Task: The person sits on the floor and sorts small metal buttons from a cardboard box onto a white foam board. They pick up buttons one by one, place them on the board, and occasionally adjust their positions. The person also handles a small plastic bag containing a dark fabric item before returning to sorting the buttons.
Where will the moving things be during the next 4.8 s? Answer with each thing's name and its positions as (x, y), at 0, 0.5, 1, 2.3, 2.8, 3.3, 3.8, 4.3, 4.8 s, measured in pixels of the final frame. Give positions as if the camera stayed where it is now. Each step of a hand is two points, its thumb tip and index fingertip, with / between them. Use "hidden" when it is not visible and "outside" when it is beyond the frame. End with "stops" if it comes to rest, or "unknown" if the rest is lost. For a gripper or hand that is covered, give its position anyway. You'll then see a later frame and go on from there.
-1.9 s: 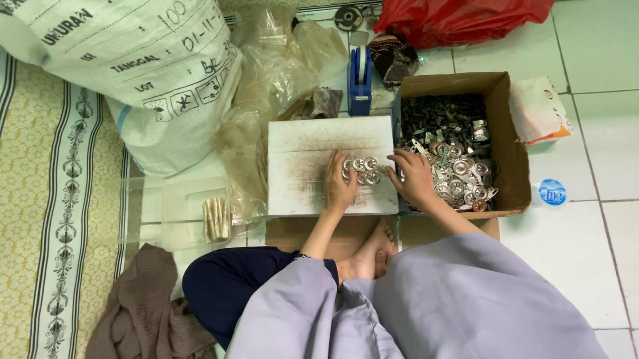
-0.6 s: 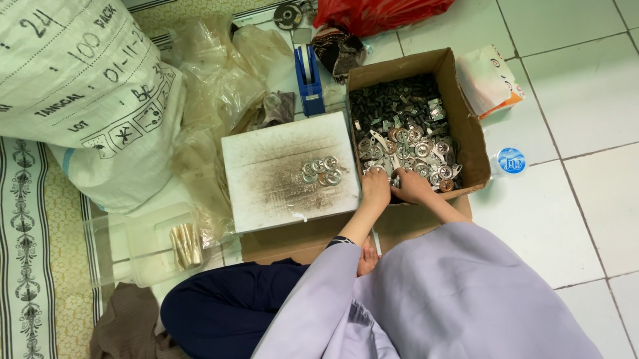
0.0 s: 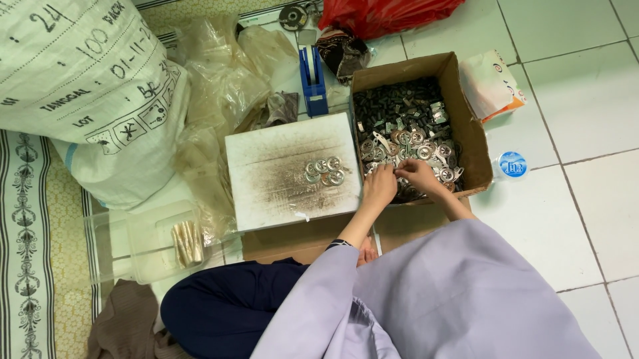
round silver metal button: hidden (391, 147) (356, 160) (314, 187) (316, 185) (316, 185) (316, 185) (316, 185) (313, 178)
round silver metal button: hidden hidden hidden hidden hidden hidden hidden (388, 147) (341, 168)
left hand: (393, 175)/(392, 171) (393, 154)/(381, 155) (354, 163)/(349, 164) (309, 185)/(299, 180) (393, 174)/(396, 162) (384, 181)/(383, 176) (391, 164)/(386, 166) (385, 151)/(386, 158) (317, 174)/(313, 167)
right hand: (392, 172)/(394, 170) (397, 144)/(399, 142) (360, 162)/(361, 160) (345, 166)/(347, 159) (387, 181)/(395, 160) (396, 187)/(397, 174) (395, 166)/(392, 161) (393, 146)/(392, 149) (343, 165)/(345, 166)

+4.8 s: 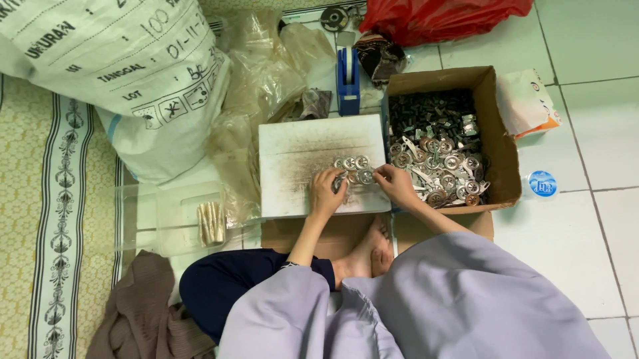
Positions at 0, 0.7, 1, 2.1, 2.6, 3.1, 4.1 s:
left hand: (345, 180)/(343, 172) (342, 190)/(341, 179) (343, 191)/(343, 182) (417, 202)/(416, 186) (415, 203)/(414, 197) (415, 200)/(411, 200) (425, 174)/(413, 164)
right hand: (372, 174)/(373, 175) (358, 183)/(359, 177) (357, 196)/(351, 187) (422, 201)/(425, 183) (424, 203)/(428, 198) (421, 204)/(423, 196) (443, 172)/(444, 169)

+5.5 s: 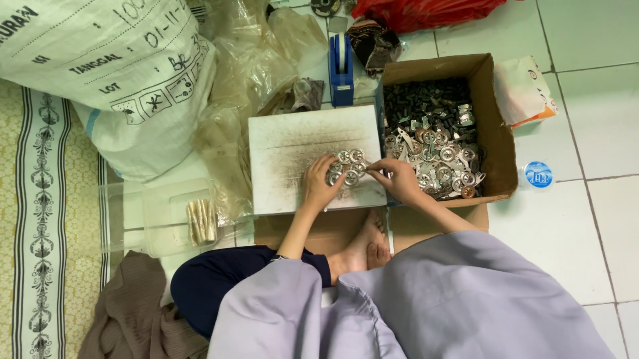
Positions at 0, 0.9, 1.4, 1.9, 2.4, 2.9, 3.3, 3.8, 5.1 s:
copper-tinted metal button: (367, 171) (361, 178) (360, 178) (360, 180) (357, 177) stops
left hand: (346, 176)/(338, 159) (344, 179)/(337, 161) (344, 180)/(339, 160) (343, 177)/(336, 157) (390, 154)/(389, 139) (406, 188)/(409, 167) (403, 178)/(406, 178) (412, 165)/(413, 163) (312, 173)/(316, 165)
right hand: (368, 171)/(367, 167) (362, 179)/(359, 166) (362, 177)/(357, 163) (363, 175)/(359, 156) (436, 162)/(452, 150) (420, 185)/(419, 170) (418, 184)/(419, 174) (420, 164)/(417, 159) (332, 173)/(323, 170)

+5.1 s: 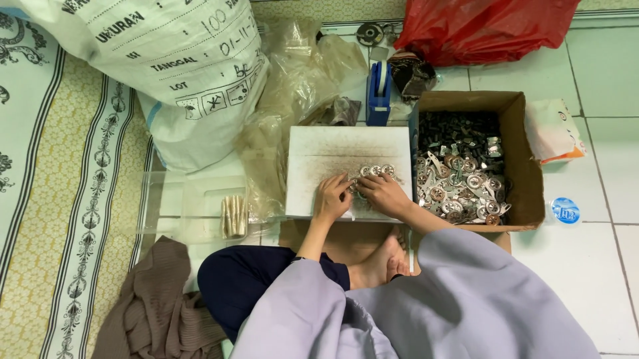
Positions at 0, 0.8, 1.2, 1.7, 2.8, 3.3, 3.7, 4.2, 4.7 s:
small clear plastic bag: hidden hidden (263, 190) (261, 189) (314, 165) (358, 180) (308, 139) (337, 163) (337, 161)
left hand: (347, 190)/(352, 183) (281, 174)/(272, 161) (263, 197)/(255, 179) (268, 199)/(270, 196) (341, 180)/(336, 148) (342, 184)/(339, 162) (312, 156)/(316, 158) (315, 164)/(320, 158) (331, 168)/(317, 163)
right hand: (366, 193)/(358, 188) (318, 178)/(309, 162) (264, 193)/(260, 176) (269, 197)/(262, 182) (329, 176)/(334, 135) (380, 155)/(357, 157) (378, 144)/(358, 150) (367, 156)/(359, 159) (368, 165)/(358, 160)

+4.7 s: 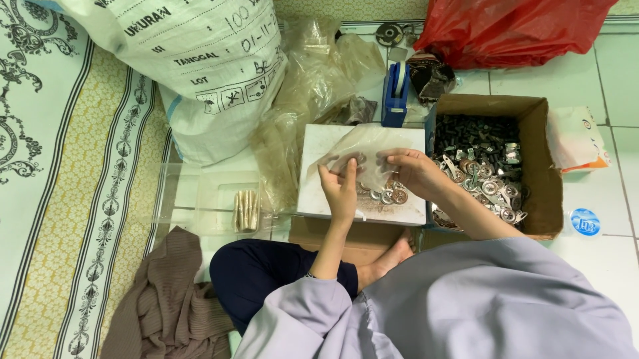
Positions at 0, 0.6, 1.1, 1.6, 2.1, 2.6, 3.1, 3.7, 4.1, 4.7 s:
small clear plastic bag: (357, 155) (347, 161) (337, 166) (302, 149) (347, 166) (323, 192) (344, 176) (333, 174) (301, 150) (330, 169)
round silver metal button: hidden hidden hidden hidden hidden (401, 171) (381, 161) hidden hidden hidden
left hand: (352, 161)/(338, 156) (390, 180)/(378, 171) (386, 181)/(381, 176) (322, 165)/(317, 164) (338, 162)/(340, 164) (360, 168)/(359, 167) (367, 171)/(367, 169) (322, 159)/(320, 158) (335, 147)/(335, 145) (370, 177)/(368, 178)
right hand: (388, 160)/(378, 154) (373, 165)/(377, 162) (373, 171)/(381, 172) (383, 173)/(389, 161) (402, 187)/(397, 169) (405, 172)/(401, 168) (387, 162)/(387, 157) (383, 162)/(381, 153) (403, 193)/(390, 179) (403, 187)/(401, 180)

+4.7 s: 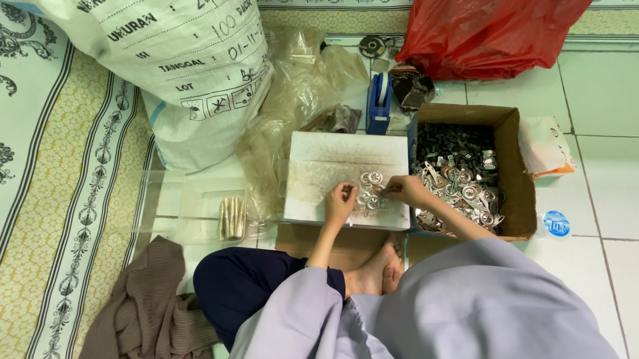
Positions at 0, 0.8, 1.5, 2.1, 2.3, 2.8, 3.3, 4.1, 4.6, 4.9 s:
small clear plastic bag: (318, 179) (319, 188) (318, 186) (319, 183) (322, 183) (322, 169) (323, 179) (332, 169) (280, 152) (328, 179)
round silver metal button: hidden hidden (289, 191) (293, 189) (297, 190) (301, 190) (305, 191) (317, 191) hidden hidden
round silver metal button: (378, 189) (363, 175) (356, 170) (358, 164) (360, 169) (347, 162) (350, 168) hidden hidden hidden
left hand: (357, 188)/(355, 188) (356, 179)/(355, 175) (356, 172)/(356, 167) (357, 169)/(358, 160) (361, 170)/(356, 160) (329, 161)/(330, 159) (347, 169)/(348, 166) (345, 167)/(345, 165) (295, 150)/(293, 148) (345, 167)/(344, 164)
right hand: (388, 196)/(387, 189) (365, 179)/(369, 169) (362, 177)/(360, 166) (360, 184)/(358, 161) (361, 176)/(366, 162) (358, 168)/(358, 165) (358, 174)/(355, 168) (359, 158)/(361, 150) (370, 215)/(358, 190) (379, 202)/(373, 186)

